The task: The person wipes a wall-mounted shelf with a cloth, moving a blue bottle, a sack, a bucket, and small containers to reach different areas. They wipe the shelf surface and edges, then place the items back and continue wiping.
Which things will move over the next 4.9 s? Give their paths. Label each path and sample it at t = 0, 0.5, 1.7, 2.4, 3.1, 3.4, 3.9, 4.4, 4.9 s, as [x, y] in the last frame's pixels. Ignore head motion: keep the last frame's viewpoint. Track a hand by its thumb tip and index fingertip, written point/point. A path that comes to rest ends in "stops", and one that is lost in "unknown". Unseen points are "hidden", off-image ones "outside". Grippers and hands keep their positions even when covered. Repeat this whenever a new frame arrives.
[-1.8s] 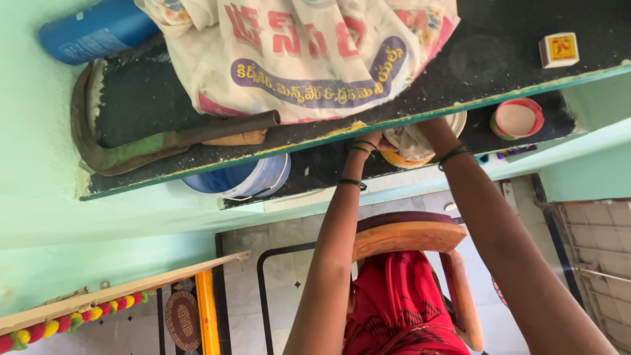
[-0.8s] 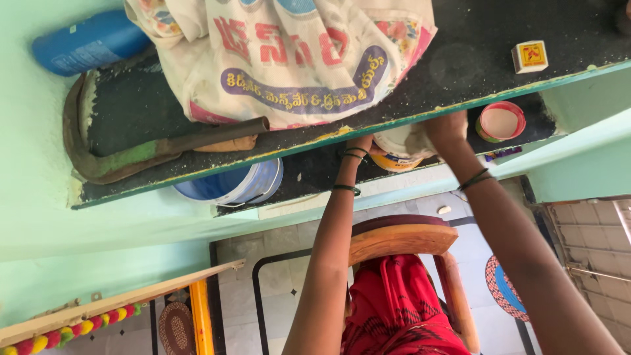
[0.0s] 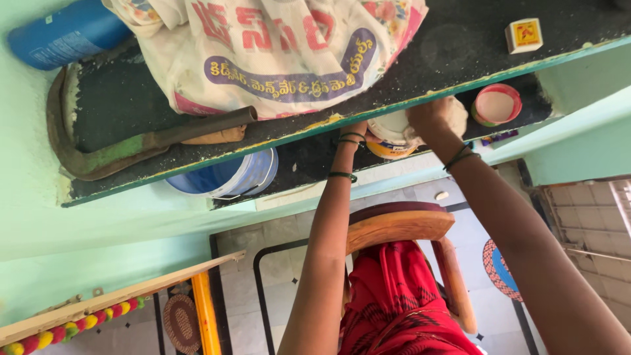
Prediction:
beige wiping cloth: [449, 118] [444, 120] [445, 114] [439, 107] [430, 113] [423, 117] [416, 112] [405, 118] [435, 104]
left hand: [370, 109]/[365, 107] [366, 109]/[362, 105] [362, 106]/[353, 103] [378, 118]/[376, 116] [380, 117]/[372, 107] [380, 117]/[373, 108] [380, 115]/[376, 111] [383, 122]/[375, 110] [367, 115]/[367, 110]
right hand: [409, 108]/[415, 90] [389, 121]/[384, 104] [384, 104]/[377, 88] [386, 96]/[379, 80] [418, 81]/[415, 66] [405, 80]/[403, 64] [393, 81]/[391, 66] [388, 94]/[384, 78] [379, 107]/[374, 92]

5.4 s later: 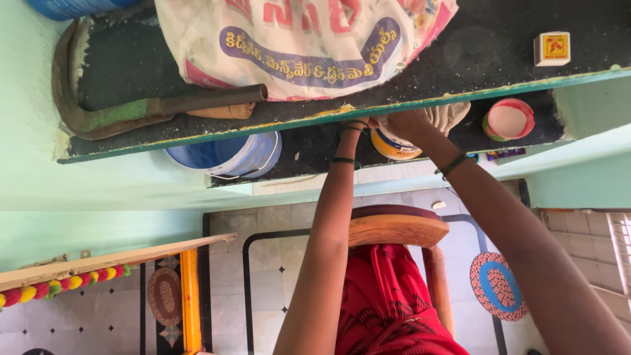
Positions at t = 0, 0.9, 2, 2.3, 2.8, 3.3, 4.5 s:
beige wiping cloth: [446, 118] [486, 134] [460, 124] [402, 168] [467, 126] [457, 117] [407, 171]
yellow paint tub with white lid: [397, 142] [405, 136] [393, 139] [383, 142] [392, 137] [381, 138] [385, 138]
left hand: [383, 126]/[376, 93] [375, 111]/[375, 114] [367, 118]/[360, 119] [368, 113]/[362, 112] [371, 118]/[356, 115] [361, 115]/[354, 115] [365, 113]/[357, 117]
right hand: [379, 115]/[380, 110] [432, 146]/[428, 140] [422, 132]/[408, 119] [398, 144]/[384, 136] [422, 132]/[414, 123] [408, 134]/[404, 129] [410, 134]/[411, 123]

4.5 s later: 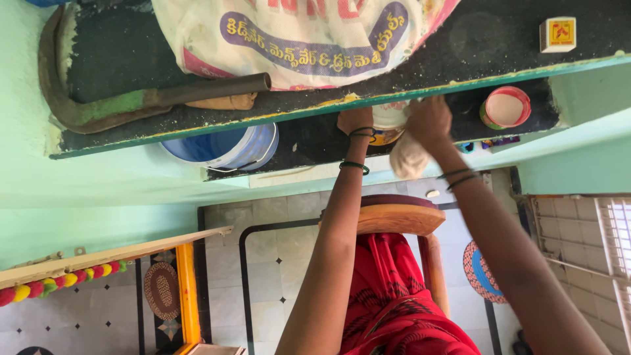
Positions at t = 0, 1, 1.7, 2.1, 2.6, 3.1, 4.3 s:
beige wiping cloth: [408, 156] [401, 129] [462, 140] [398, 159] [331, 175] [299, 126] [363, 146]
yellow paint tub with white lid: [388, 121] [375, 120] [401, 114] stops
small pink-rimmed container: [506, 108] [506, 108] [506, 108] [506, 108] [506, 108] [506, 108] [523, 111]
left hand: [366, 95]/[357, 99] [364, 98]/[362, 93] [350, 103]/[351, 99] [329, 161]/[329, 153] [328, 187]/[312, 179] [304, 129]/[282, 127] [384, 162]/[371, 158]
right hand: [412, 117]/[414, 106] [407, 78]/[409, 59] [470, 84]/[466, 78] [412, 138]/[416, 126] [345, 168]/[346, 161] [389, 175]/[387, 173] [499, 128]/[509, 124]

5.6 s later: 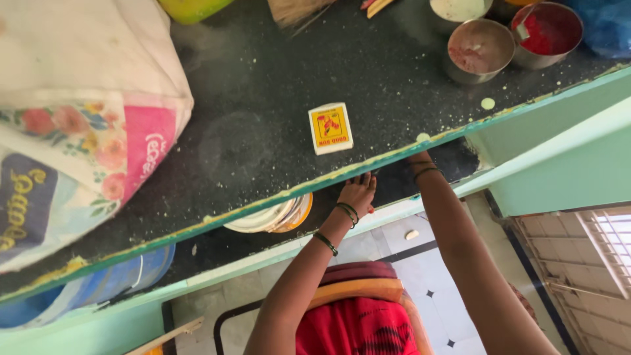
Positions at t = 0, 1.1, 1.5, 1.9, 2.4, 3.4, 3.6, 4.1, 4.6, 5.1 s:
beige wiping cloth: hidden [430, 142] [423, 157] [421, 161] [418, 167] [401, 160] [383, 160] [382, 160] [380, 161] [336, 211]
left hand: [371, 211]/[373, 177] [423, 117]/[418, 112] [375, 120]/[370, 115] [337, 144]/[332, 141] [307, 144]/[302, 142] [341, 137]/[335, 134] [384, 123]/[377, 117] [425, 118]/[419, 107] [389, 181]/[384, 174] [268, 231]/[268, 228]
right hand: [386, 140]/[387, 123] [419, 159]/[426, 141] [418, 136]/[426, 121] [418, 119]/[431, 103] [391, 146]/[398, 132] [406, 161]/[404, 148] [381, 177]/[378, 168] [375, 179]/[380, 165] [372, 179]/[371, 165] [354, 203]/[344, 198]

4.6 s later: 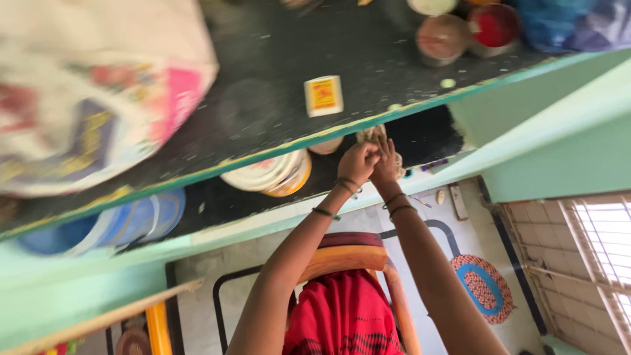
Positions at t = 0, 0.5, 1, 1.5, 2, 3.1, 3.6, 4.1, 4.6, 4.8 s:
beige wiping cloth: [373, 137] [331, 177] [289, 191] [360, 223] [456, 165] [404, 152] [398, 172] [394, 178] [302, 156] [284, 155]
yellow paint tub with white lid: [271, 173] [271, 173] [249, 180] [301, 209] [420, 141] [409, 96] stops
left hand: [379, 156]/[375, 149] [262, 198]/[263, 195] [222, 164]/[215, 161] [274, 174]/[267, 172] [392, 123]/[389, 123] [326, 142]/[315, 138] [391, 86]/[386, 69] [371, 123]/[372, 123] [241, 217]/[238, 212] [237, 224]/[230, 216]
right hand: [364, 154]/[364, 141] [344, 173]/[335, 168] [262, 168]/[274, 168] [358, 193]/[355, 199] [464, 140]/[468, 138] [419, 135]/[418, 129] [413, 160]/[406, 156] [405, 164]/[393, 166] [302, 146]/[303, 139] [284, 171]/[290, 159]

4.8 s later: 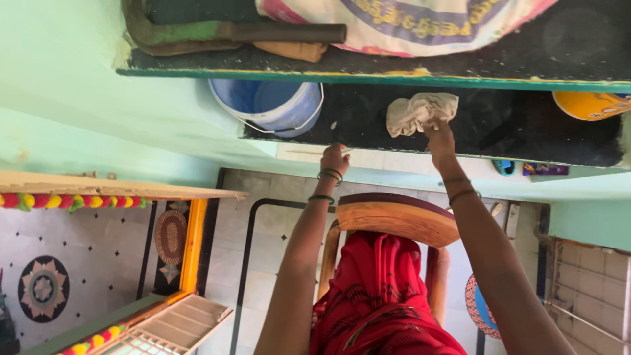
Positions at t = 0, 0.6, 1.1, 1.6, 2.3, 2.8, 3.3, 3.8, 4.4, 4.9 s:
stacked brown and maroon plastic chairs: [394, 221] [394, 221] [394, 221] [394, 221] [394, 221] [394, 221] [394, 221] [387, 245] [380, 246] [374, 231]
left hand: [350, 155]/[345, 146] [361, 175]/[353, 139] [368, 182]/[362, 141] [371, 161]/[366, 132] [354, 162]/[354, 149] [367, 215]/[363, 201] [340, 257]/[340, 238] [333, 265]/[326, 246] [332, 260]/[319, 242] [324, 246]/[312, 228]
right hand: [425, 126]/[431, 118] [439, 182]/[436, 180] [423, 211]/[430, 205] [415, 216]/[422, 195] [411, 215]/[418, 208] [414, 227]/[416, 212] [429, 279]/[440, 266] [431, 306]/[441, 300] [408, 287]/[414, 276] [412, 279]/[422, 274]

